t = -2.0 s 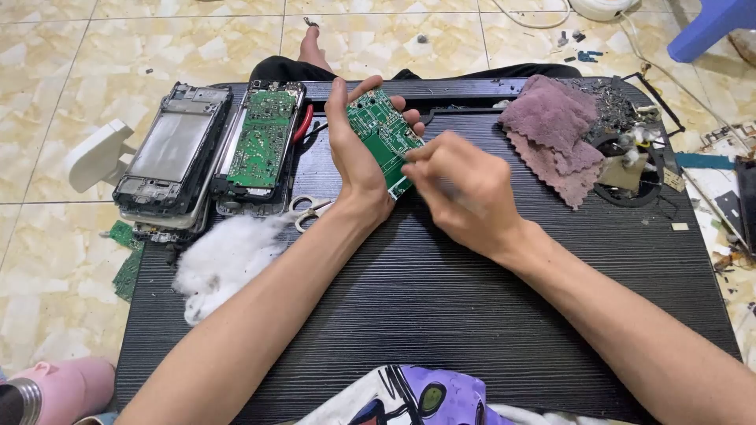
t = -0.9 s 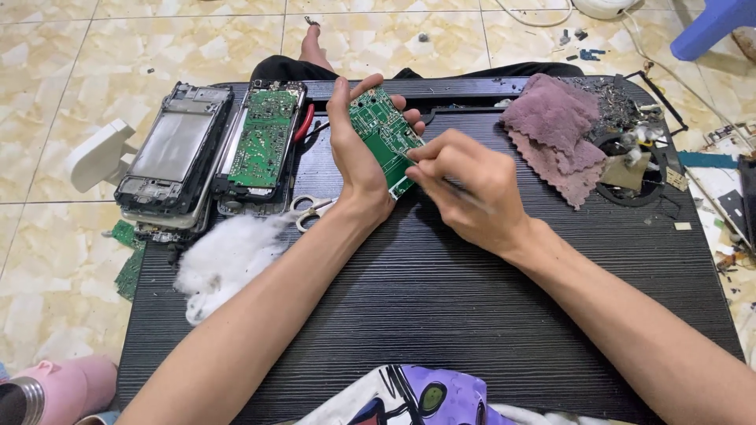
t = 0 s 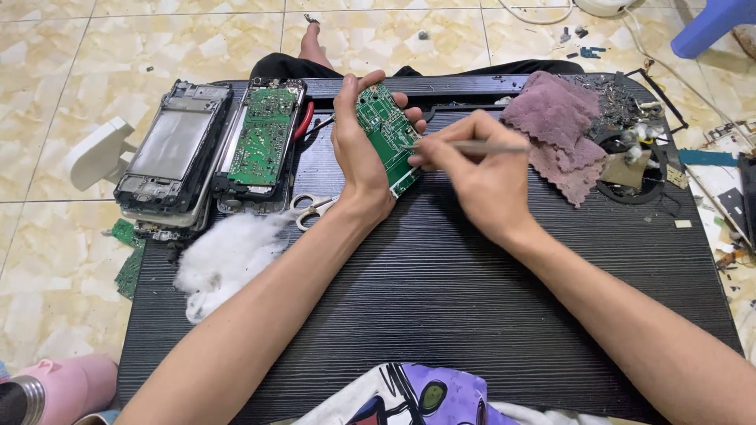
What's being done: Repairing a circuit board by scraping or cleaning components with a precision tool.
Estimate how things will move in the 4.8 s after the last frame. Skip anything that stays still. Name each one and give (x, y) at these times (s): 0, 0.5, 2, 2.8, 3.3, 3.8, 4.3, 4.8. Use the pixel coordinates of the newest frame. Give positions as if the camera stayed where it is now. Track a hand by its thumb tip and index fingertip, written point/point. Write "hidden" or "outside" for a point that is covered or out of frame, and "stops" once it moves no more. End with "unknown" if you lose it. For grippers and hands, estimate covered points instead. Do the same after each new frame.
metal tweezers: (468, 148) (502, 121) (436, 185) (467, 149) (457, 171) (446, 180) (468, 143) (469, 139)
right hand: (421, 147)/(432, 149) (460, 110)/(475, 111) (411, 168)/(412, 160) (424, 144)/(439, 144) (416, 158)/(431, 163) (412, 168)/(425, 172) (426, 139)/(441, 144) (425, 135)/(444, 144)

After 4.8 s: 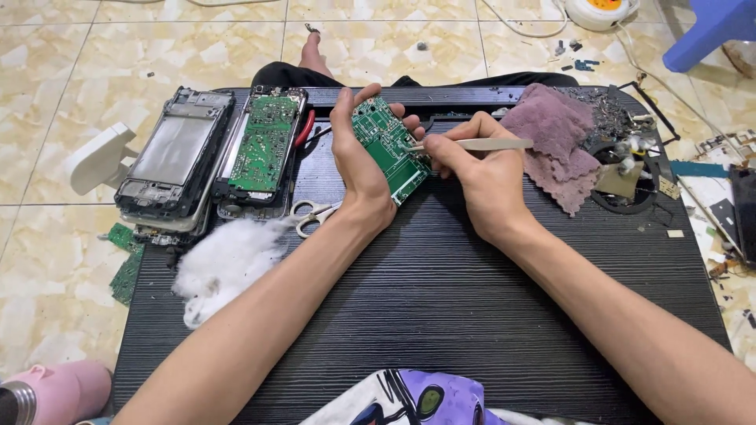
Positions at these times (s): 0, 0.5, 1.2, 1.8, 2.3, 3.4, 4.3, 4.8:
metal tweezers: (470, 145) (472, 143) (472, 150) (472, 151) (470, 152) (442, 190) (475, 153) (474, 146)
right hand: (427, 141)/(446, 151) (430, 139)/(449, 149) (433, 151)/(449, 151) (436, 147)/(454, 152) (432, 146)/(452, 152) (416, 171)/(418, 174) (440, 148)/(462, 150) (442, 140)/(462, 145)

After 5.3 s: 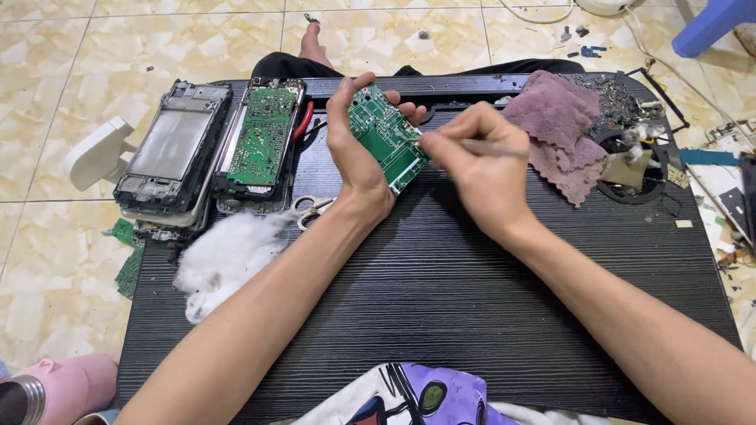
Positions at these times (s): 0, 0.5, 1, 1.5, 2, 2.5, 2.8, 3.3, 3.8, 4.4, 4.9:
metal tweezers: (468, 144) (461, 166) (443, 189) (441, 188) (443, 165) (472, 143) (434, 195) (478, 139) (489, 131) (440, 170) (445, 171)
right hand: (427, 142)/(446, 148) (420, 157)/(438, 167) (416, 172)/(419, 176) (422, 178)/(414, 173) (418, 158)/(428, 168) (445, 134)/(459, 139) (413, 178)/(423, 190) (444, 134)/(467, 135) (446, 118)/(468, 109) (405, 161)/(422, 162) (407, 155)/(430, 168)

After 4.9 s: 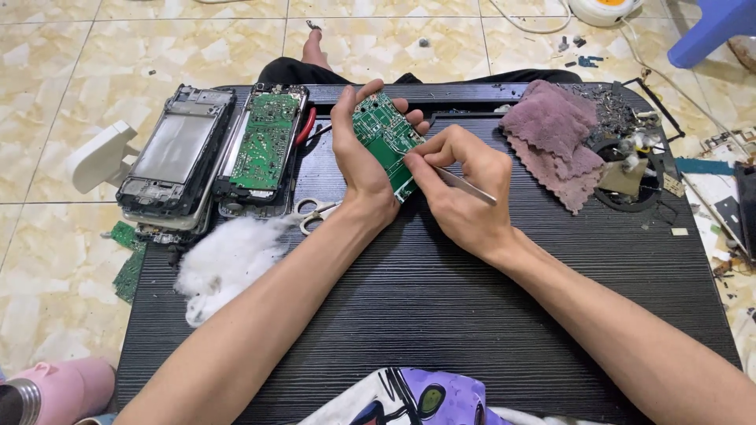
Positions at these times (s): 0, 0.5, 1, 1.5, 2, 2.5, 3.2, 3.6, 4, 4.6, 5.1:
metal tweezers: (448, 176) (459, 153) (460, 163) (462, 153) (462, 161) (461, 158) (459, 160) (440, 180) (437, 191) (460, 149) (436, 187)
right hand: (410, 159)/(433, 173) (425, 149)/(445, 153) (422, 158)/(442, 162) (424, 152)/(448, 157) (424, 157)/(444, 161) (425, 155)/(444, 162) (421, 159)/(439, 162) (403, 163)/(422, 175) (402, 163)/(414, 182) (424, 149)/(441, 151) (404, 169)/(411, 177)

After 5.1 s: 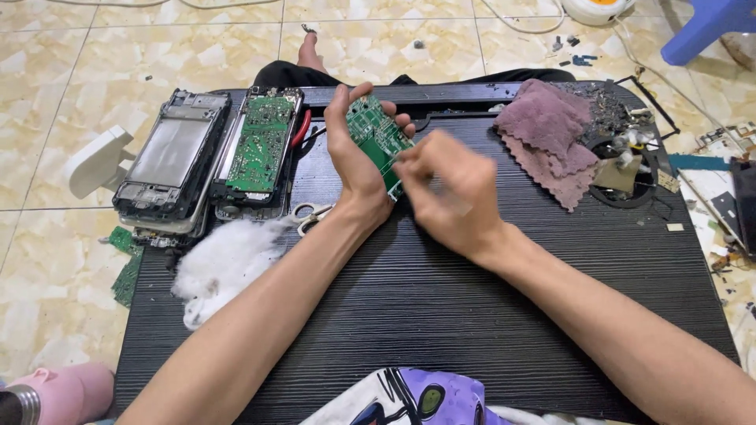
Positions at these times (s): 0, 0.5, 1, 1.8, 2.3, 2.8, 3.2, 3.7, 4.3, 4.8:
metal tweezers: (432, 185) (455, 146) (448, 163) (413, 152) (393, 153) (401, 156) (391, 161) (401, 158) (392, 162) (405, 164)
left hand: (337, 94)/(371, 83) (341, 88)/(390, 78) (337, 89)/(381, 76) (326, 96)/(360, 81) (338, 96)/(372, 76) (348, 95)/(384, 76) (334, 102)/(355, 95) (342, 89)/(377, 78) (338, 106)/(353, 98) (348, 94)/(386, 83)
right hand: (400, 168)/(408, 176) (418, 151)/(441, 152) (409, 166)/(425, 155) (413, 168)/(412, 144) (406, 158)/(403, 150) (411, 163)/(405, 155) (412, 161)/(402, 174) (409, 159)/(411, 167) (417, 174)/(405, 181) (410, 168)/(418, 173)

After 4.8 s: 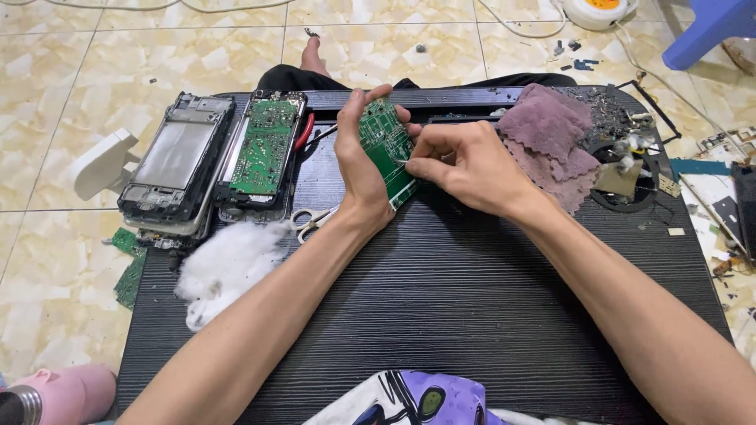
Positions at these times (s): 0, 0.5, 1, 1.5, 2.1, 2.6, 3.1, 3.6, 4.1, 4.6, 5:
left hand: (349, 93)/(387, 83) (344, 100)/(357, 93) (358, 91)/(404, 81) (341, 96)/(369, 88) (344, 93)/(380, 87) (360, 90)/(402, 83) (351, 96)/(383, 90) (344, 85)/(380, 81) (345, 94)/(368, 93) (350, 90)/(373, 91) (348, 88)/(381, 85)

